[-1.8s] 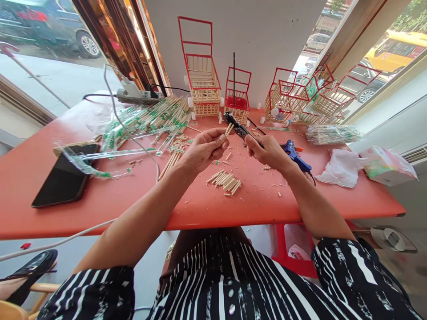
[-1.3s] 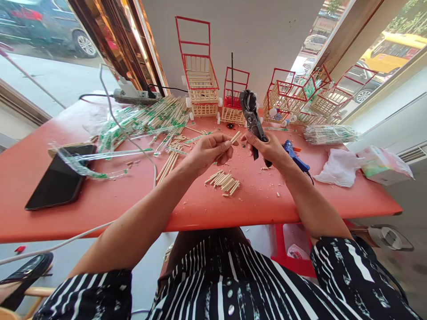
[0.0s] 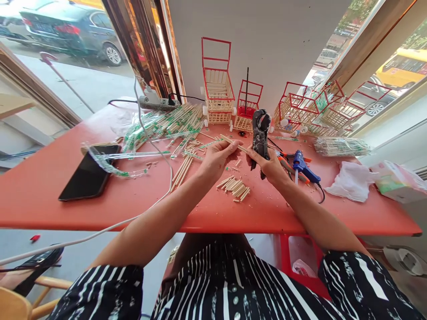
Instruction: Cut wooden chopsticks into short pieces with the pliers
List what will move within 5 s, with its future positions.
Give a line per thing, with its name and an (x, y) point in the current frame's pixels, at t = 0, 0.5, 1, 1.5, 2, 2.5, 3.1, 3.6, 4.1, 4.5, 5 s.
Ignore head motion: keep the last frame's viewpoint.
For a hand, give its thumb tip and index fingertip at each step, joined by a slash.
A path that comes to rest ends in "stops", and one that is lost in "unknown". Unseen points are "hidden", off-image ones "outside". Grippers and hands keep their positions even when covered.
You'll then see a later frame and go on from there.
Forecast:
black cutting pliers: (260, 140) (262, 138) (259, 142) (257, 139) (258, 139) (255, 145) (258, 139) (253, 138) (250, 141) stops
left hand: (240, 139)/(241, 144) (238, 137)/(236, 143) (242, 139)/(238, 147) (250, 145)/(243, 152) (241, 139)/(236, 147) (238, 142)/(238, 147) (250, 145)/(241, 152) (251, 147)/(240, 156) stops
right hand: (245, 148)/(248, 158) (246, 152)/(247, 158) (242, 156)/(246, 159) (245, 153)/(248, 159) (245, 155)/(247, 159) (242, 158)/(246, 159) (245, 151)/(249, 154) (241, 155)/(246, 158) (238, 159)/(247, 161) stops

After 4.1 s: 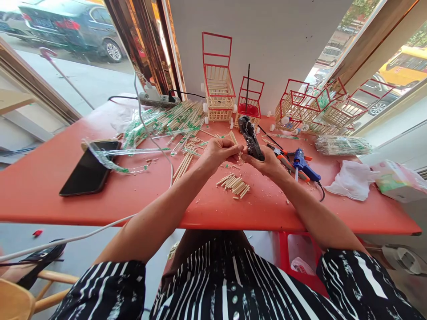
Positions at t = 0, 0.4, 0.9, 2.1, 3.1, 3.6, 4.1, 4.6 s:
small bunch of wooden chopstick pieces: (235, 142) (235, 144) (235, 146) (236, 148) (240, 143) (238, 145) (237, 146) (237, 153)
left hand: (249, 145)/(240, 154) (249, 146)/(239, 154) (249, 146)/(240, 155) (250, 148)/(239, 155) (243, 142)/(239, 128) (237, 138)/(237, 133) (238, 138)/(237, 134) (239, 144)/(233, 140)

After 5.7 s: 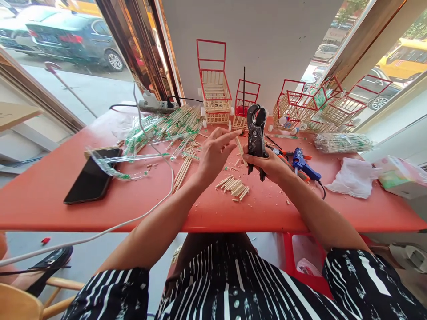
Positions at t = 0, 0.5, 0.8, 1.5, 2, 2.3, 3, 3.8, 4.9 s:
black cutting pliers: (256, 135) (258, 137) (269, 127) (259, 132) (270, 129) (268, 129) (263, 129) (271, 124) (250, 145)
small bunch of wooden chopstick pieces: (240, 148) (247, 156) (244, 147) (247, 158) (254, 153) (254, 150) (247, 152) (246, 152) (232, 151)
left hand: (233, 144)/(242, 133) (241, 150)/(244, 152) (247, 157)/(245, 163) (256, 163)/(251, 166) (254, 171)/(251, 171) (258, 167)/(252, 158) (255, 159)/(242, 154) (248, 155)/(249, 152) (242, 153)/(241, 147)
right hand: (239, 159)/(244, 154) (246, 154)/(245, 152) (252, 144)/(252, 143) (241, 151)/(252, 152) (248, 143)/(258, 147) (246, 145)/(256, 149) (242, 148)/(252, 151) (248, 144)/(253, 141) (248, 151)/(256, 164)

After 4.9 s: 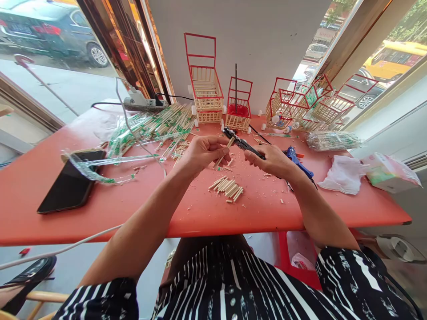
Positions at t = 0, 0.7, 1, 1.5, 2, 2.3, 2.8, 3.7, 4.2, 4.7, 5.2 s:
black cutting pliers: (243, 144) (238, 145) (236, 146) (236, 144) (237, 144) (237, 143) (234, 147) (246, 141) (239, 145) (235, 145) (234, 146)
small bunch of wooden chopstick pieces: (225, 151) (221, 153) (219, 154) (218, 152) (219, 151) (219, 152) (216, 154) (205, 129) (222, 146) (220, 148) (219, 148)
left hand: (235, 153)/(234, 147) (232, 153)/(230, 147) (230, 153)/(228, 147) (231, 152)/(227, 145) (229, 153)/(228, 144) (230, 152)/(229, 145) (229, 154)/(226, 148) (216, 132)/(214, 126) (230, 148)/(227, 145) (229, 151)/(226, 148) (227, 152)/(224, 148)
right hand: (241, 151)/(250, 163) (236, 152)/(254, 163) (236, 153)/(251, 163) (235, 153)/(248, 161) (235, 152)/(249, 161) (236, 152)/(250, 161) (232, 155)/(244, 162) (246, 138)/(241, 160) (240, 145)/(238, 164) (236, 150)/(241, 166) (232, 153)/(244, 166)

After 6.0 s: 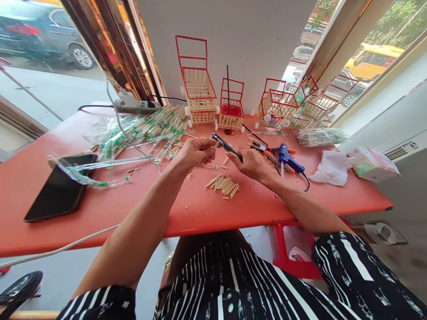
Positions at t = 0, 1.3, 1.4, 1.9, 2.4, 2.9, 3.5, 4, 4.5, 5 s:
black cutting pliers: (226, 147) (231, 142) (231, 141) (229, 144) (232, 144) (230, 142) (230, 143) (232, 143) stops
small bunch of wooden chopstick pieces: (212, 150) (216, 146) (216, 145) (216, 147) (217, 142) (217, 142) (216, 143) (218, 143) (218, 143) (207, 132)
left hand: (220, 152)/(219, 149) (224, 146)/(221, 145) (224, 146)/(220, 145) (221, 150)/(220, 147) (222, 144)/(223, 145) (223, 146)/(222, 146) (223, 147)/(222, 146) (224, 146)/(223, 144) (223, 147)/(223, 144) (209, 132)/(208, 132)
right hand: (226, 154)/(237, 164) (231, 146)/(237, 163) (231, 146)/(238, 163) (230, 151)/(247, 161) (233, 144)/(233, 163) (230, 149)/(241, 162) (230, 147)/(239, 163) (232, 143)/(234, 163) (232, 145)/(242, 161) (233, 143)/(241, 161)

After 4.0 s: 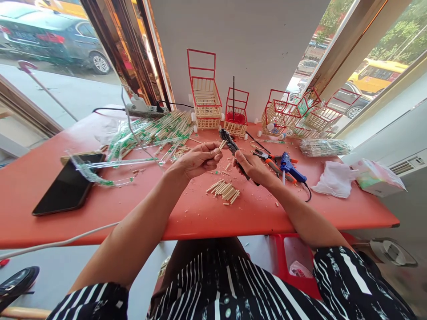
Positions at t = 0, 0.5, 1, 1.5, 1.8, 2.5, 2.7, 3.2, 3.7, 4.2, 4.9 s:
black cutting pliers: (234, 149) (233, 147) (234, 146) (241, 143) (241, 144) (235, 146) (235, 146) (231, 147) (229, 147) (230, 150) (245, 137)
small bunch of wooden chopstick pieces: (220, 148) (220, 148) (210, 138) (199, 134) (211, 139) (189, 129) (193, 130) (215, 145) (215, 148) (215, 148) (231, 157)
left hand: (226, 152)/(225, 150) (225, 153)/(225, 150) (211, 138)/(211, 137) (203, 129)/(202, 131) (216, 134)/(215, 139) (193, 125)/(196, 128) (196, 125)/(195, 129) (220, 142)/(220, 144) (224, 143)/(219, 146) (223, 148)/(220, 148) (232, 158)/(233, 159)
right hand: (234, 149)/(235, 169) (233, 151)/(243, 167) (235, 150)/(242, 167) (245, 142)/(239, 158) (236, 148)/(238, 164) (235, 150)/(236, 165) (235, 148)/(237, 165) (233, 154)/(237, 166) (229, 156)/(244, 167) (229, 159)/(244, 166) (232, 152)/(241, 156)

